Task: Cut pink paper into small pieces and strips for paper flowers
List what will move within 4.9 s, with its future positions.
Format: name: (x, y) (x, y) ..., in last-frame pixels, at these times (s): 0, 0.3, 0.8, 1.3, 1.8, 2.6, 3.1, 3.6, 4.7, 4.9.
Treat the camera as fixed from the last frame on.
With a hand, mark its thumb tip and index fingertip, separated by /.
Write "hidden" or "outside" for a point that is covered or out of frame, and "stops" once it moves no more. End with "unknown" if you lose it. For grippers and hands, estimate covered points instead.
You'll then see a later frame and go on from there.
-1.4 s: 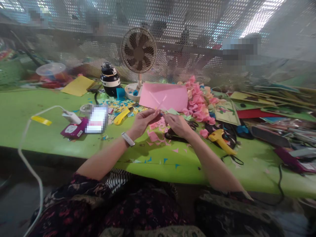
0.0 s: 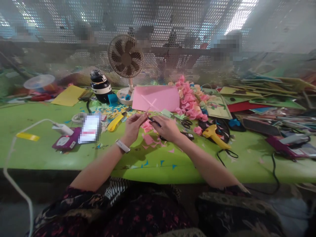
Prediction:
thin pink paper strip: (151, 107) (150, 109) (153, 110) (151, 108) (149, 109) (150, 111) (140, 112) (151, 119) (157, 114) (156, 114)
small blue-handled craft tool: (153, 121) (153, 121) (153, 120) (152, 119) (152, 120) (154, 118) (158, 114) (160, 120) (166, 112) (165, 113)
left hand: (148, 115)/(143, 118) (148, 115)/(144, 117) (148, 115)/(146, 116) (148, 116)/(145, 117) (148, 115)/(145, 117) (149, 116)/(147, 115) (139, 108)/(138, 110) (149, 119)/(149, 121) (153, 120)/(154, 119) (152, 119)/(152, 119)
right hand: (150, 122)/(149, 120) (149, 123)/(149, 125) (149, 122)/(148, 123) (149, 121)/(147, 120) (149, 120)/(147, 120) (150, 119)/(150, 121) (158, 115)/(160, 121) (152, 122)/(154, 126) (157, 110)/(160, 114) (157, 110)/(159, 114)

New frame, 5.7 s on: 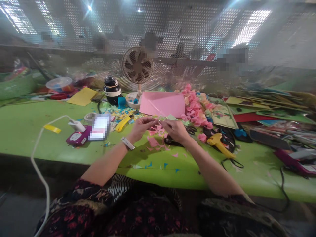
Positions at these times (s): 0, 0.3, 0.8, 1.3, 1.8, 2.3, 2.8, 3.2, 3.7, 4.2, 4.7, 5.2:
thin pink paper strip: (159, 120) (161, 116) (159, 118) (158, 113) (156, 114) (154, 114) (156, 113) (153, 115) (153, 116) (154, 116) (153, 117) (143, 109)
left hand: (158, 122)/(157, 122) (158, 122)/(157, 122) (158, 121)/(156, 123) (156, 119)/(154, 119) (155, 118)/(152, 120) (155, 118)/(151, 122) (155, 119)/(153, 118) (155, 118)/(152, 119) (155, 118)/(153, 118) (155, 118)/(152, 119) (155, 118)/(152, 119) (146, 110)/(143, 112)
right hand: (159, 121)/(168, 130) (160, 123)/(170, 130) (160, 124)/(162, 130) (159, 123)/(156, 121) (156, 125)/(153, 121) (155, 126)/(153, 122) (158, 123)/(154, 121) (158, 123)/(154, 121) (158, 123)/(154, 122) (158, 123)/(154, 120) (158, 124)/(153, 121) (164, 122)/(161, 121)

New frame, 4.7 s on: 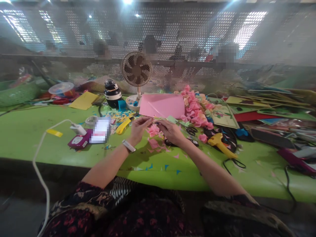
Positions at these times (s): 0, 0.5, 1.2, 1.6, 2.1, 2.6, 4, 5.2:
thin pink paper strip: (153, 118) (143, 112) (158, 121) (157, 121) hidden hidden hidden hidden
left hand: (154, 120)/(152, 121) (146, 112)/(143, 115) (159, 126)/(158, 125) (156, 123)/(155, 122) (151, 132)/(150, 130) (148, 131)/(148, 130) (153, 134)/(154, 132) (153, 130)/(155, 130)
right hand: (157, 125)/(153, 123) (164, 124)/(161, 122) (162, 123)/(158, 120) (162, 124)/(158, 124) (162, 129)/(160, 131) (162, 133)/(161, 136) (166, 127)/(165, 131) (164, 128)/(161, 128)

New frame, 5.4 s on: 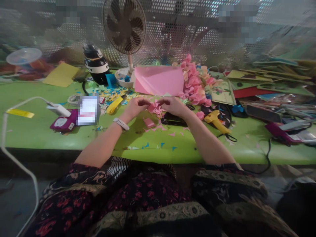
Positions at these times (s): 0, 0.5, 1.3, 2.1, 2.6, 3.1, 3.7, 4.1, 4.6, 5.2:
yellow glue gun: (215, 120) (215, 120) (215, 120) (213, 117) (218, 116) (189, 91) (169, 102) stops
small pink paper flower: (155, 105) (156, 103) (156, 102) (148, 95) (150, 97) stops
left hand: (150, 107)/(150, 105) (154, 107)/(154, 99) (154, 105)/(150, 103) (151, 100)/(146, 100) stops
right hand: (161, 107)/(155, 105) (158, 103)/(160, 103) (156, 103)/(160, 103) (216, 123)/(217, 119) (216, 122)/(220, 117) (181, 102)/(184, 104) (162, 111)/(163, 110) (160, 111)/(160, 108) stops

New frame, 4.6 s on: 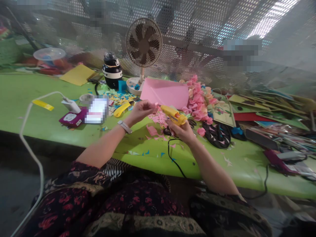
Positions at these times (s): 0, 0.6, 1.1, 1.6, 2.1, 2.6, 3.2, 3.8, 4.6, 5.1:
yellow glue gun: (174, 115) (174, 115) (173, 116) (173, 116) (204, 111) (216, 136) stops
small pink paper flower: (157, 106) (157, 107) (157, 107) (157, 106) (155, 105) (154, 104) (153, 105) (150, 104) (158, 106) (158, 107)
right hand: (166, 121)/(165, 119) (165, 121)/(164, 119) (164, 121)/(163, 117) (163, 122)/(163, 118) (190, 118)/(195, 117) (211, 139)/(219, 139) (173, 121)/(172, 121) (164, 123)/(164, 122) (159, 112)/(161, 110) (159, 114)/(161, 111)

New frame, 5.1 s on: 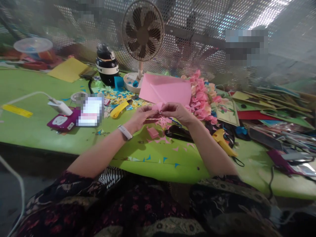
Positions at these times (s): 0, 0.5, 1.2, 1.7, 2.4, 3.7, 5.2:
small pink paper flower: (159, 107) (158, 109) (149, 102) (151, 101) (135, 82) (161, 107) (155, 103)
left hand: (160, 111)/(156, 111) (161, 114)/(156, 113) (153, 101)/(147, 104) (152, 100)/(146, 103) (130, 81)/(129, 86) (162, 115)/(156, 110) (159, 108)/(152, 108)
right hand: (160, 115)/(162, 112) (160, 118)/(161, 114) (158, 117)/(159, 114) (156, 113)/(157, 113) (141, 109)/(139, 107) (160, 118)/(162, 110) (155, 113)/(156, 113)

